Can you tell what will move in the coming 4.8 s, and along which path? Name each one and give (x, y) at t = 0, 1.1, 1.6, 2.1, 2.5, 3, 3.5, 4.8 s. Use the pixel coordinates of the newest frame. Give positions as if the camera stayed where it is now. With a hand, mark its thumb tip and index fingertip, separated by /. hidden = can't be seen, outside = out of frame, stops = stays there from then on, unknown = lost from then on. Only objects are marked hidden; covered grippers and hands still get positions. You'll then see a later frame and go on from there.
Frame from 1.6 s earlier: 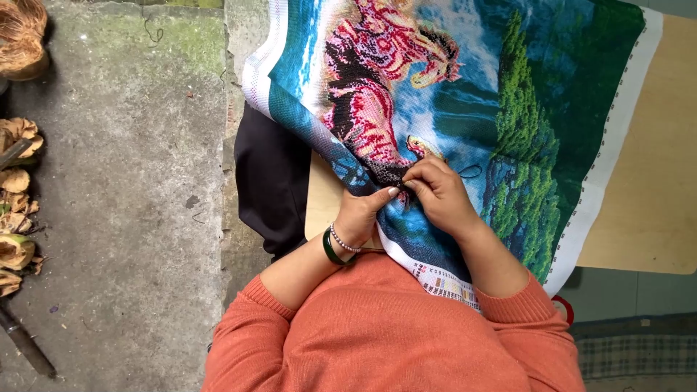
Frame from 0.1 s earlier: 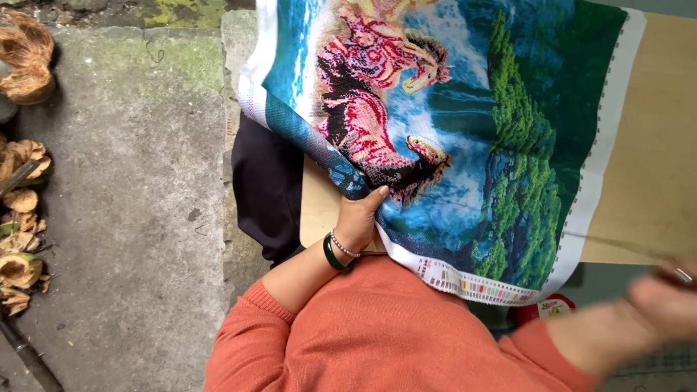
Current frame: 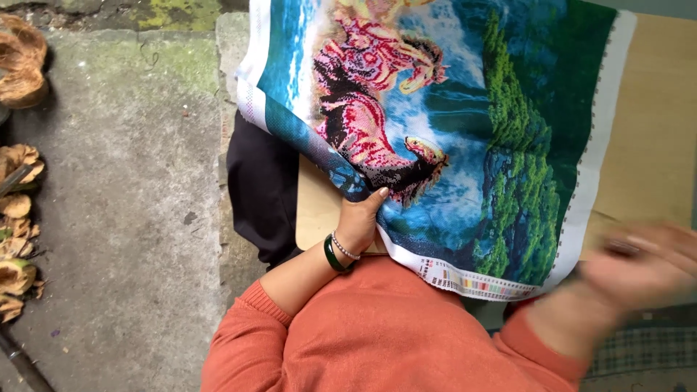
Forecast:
needle with black thread: (610, 246) (406, 203) (540, 330) (486, 264) (428, 193) (393, 184) stops
right hand: (647, 241)/(614, 235) (426, 202)/(423, 201) (631, 361)/(614, 365) outside (440, 198)/(432, 195) (400, 183)/(398, 181) stops

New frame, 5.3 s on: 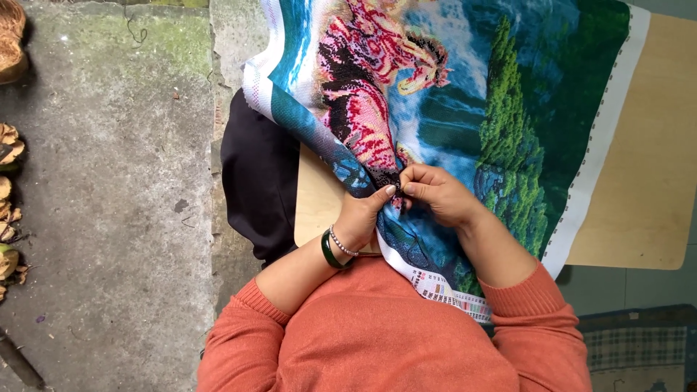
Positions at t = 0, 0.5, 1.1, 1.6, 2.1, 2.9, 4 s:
left hand: (400, 182)/(388, 168) (395, 178)/(384, 165) (395, 179)/(384, 165) (402, 182)/(391, 171) (391, 178)/(382, 167) (400, 181)/(389, 169) (388, 195)/(385, 181)
right hand: (403, 189)/(401, 189) (404, 184)/(404, 183) (403, 182)/(403, 184) (403, 182)/(400, 184) (402, 182)/(401, 183) (403, 187)/(401, 192) (388, 218)/(383, 213)

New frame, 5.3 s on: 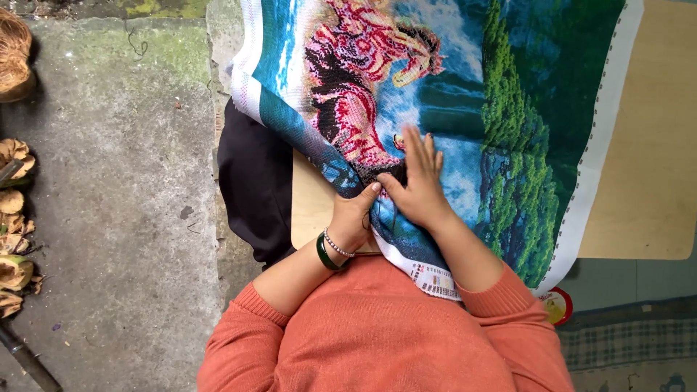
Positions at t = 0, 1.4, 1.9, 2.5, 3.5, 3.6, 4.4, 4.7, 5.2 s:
cross-stitch fabric with horse picture: (442, 126) (467, 140) (493, 188) (493, 188) (493, 188) (493, 188) (450, 126) (451, 128) (454, 131)
needle with black thread: hidden hidden (452, 167) (609, 167) (511, 62) (496, 56) (642, 301) (629, 351) (418, 190)
left hand: (381, 178)/(373, 167) (409, 216)/(408, 155) (418, 211)/(417, 160) (579, 220)/(592, 211) (504, 114)/(513, 60) (510, 91)/(517, 61) (394, 237)/(398, 190) (395, 244)/(404, 208) (364, 250)/(347, 249)
right hand: (380, 174)/(404, 127) (432, 169)/(438, 170) (455, 169)/(459, 164) (654, 143)/(685, 135) (511, 41)/(527, 35) (497, 38)/(515, 40) outside/(685, 307) (638, 379)/(637, 370) (423, 196)/(423, 186)

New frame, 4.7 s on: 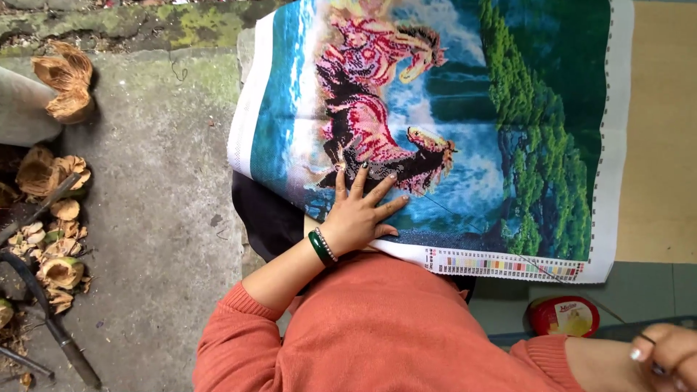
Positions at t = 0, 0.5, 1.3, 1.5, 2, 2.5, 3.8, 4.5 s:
cross-stitch fabric with horse picture: (449, 120) (447, 119) (450, 126) (452, 129) (458, 127) (424, 113) (435, 119) (435, 120)
needle with black thread: (647, 342) (418, 179) (400, 199) (394, 214) (419, 184) (394, 172) (391, 185) (393, 184)
left hand: (399, 233)/(407, 198) (365, 234)/(349, 234) (395, 179)/(389, 178) (395, 185)/(388, 176) (404, 177)/(394, 167) (369, 173)/(357, 163) (386, 182)/(371, 163) (386, 182)/(369, 162)
right hand: (657, 371)/(657, 363) (422, 184)/(423, 176) (400, 202)/(399, 200) (398, 217)/(394, 215) (430, 183)/(422, 178) (399, 174)/(393, 170) (403, 188)/(394, 182) (405, 188)/(397, 183)

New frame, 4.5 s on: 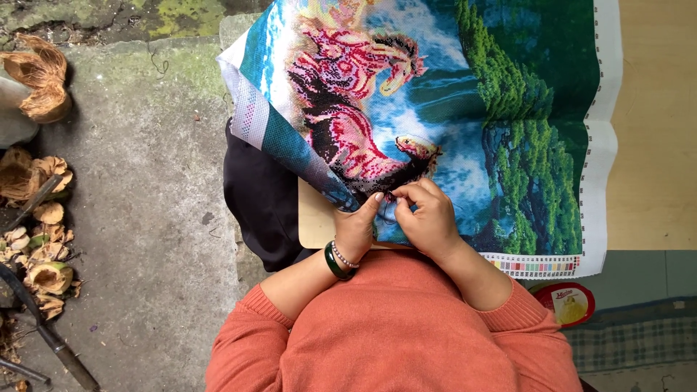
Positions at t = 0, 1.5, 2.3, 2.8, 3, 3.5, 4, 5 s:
needle with black thread: (391, 195) (393, 196) (392, 196) (390, 198) (389, 198) (391, 197) (385, 195) (673, 267)
left hand: (384, 192)/(366, 171) (380, 186)/(369, 173) (383, 189)/(370, 174) (379, 190)/(368, 176) (380, 189)/(369, 175) (385, 192)/(375, 177) (386, 196)/(378, 182) (384, 188)/(372, 175)
right hand: (403, 199)/(395, 194) (401, 197)/(397, 194) (402, 199)/(396, 195) (397, 196)/(393, 196) (397, 196)/(393, 197) (396, 195)/(394, 189) (395, 199)/(385, 192) (670, 265)/(680, 252)

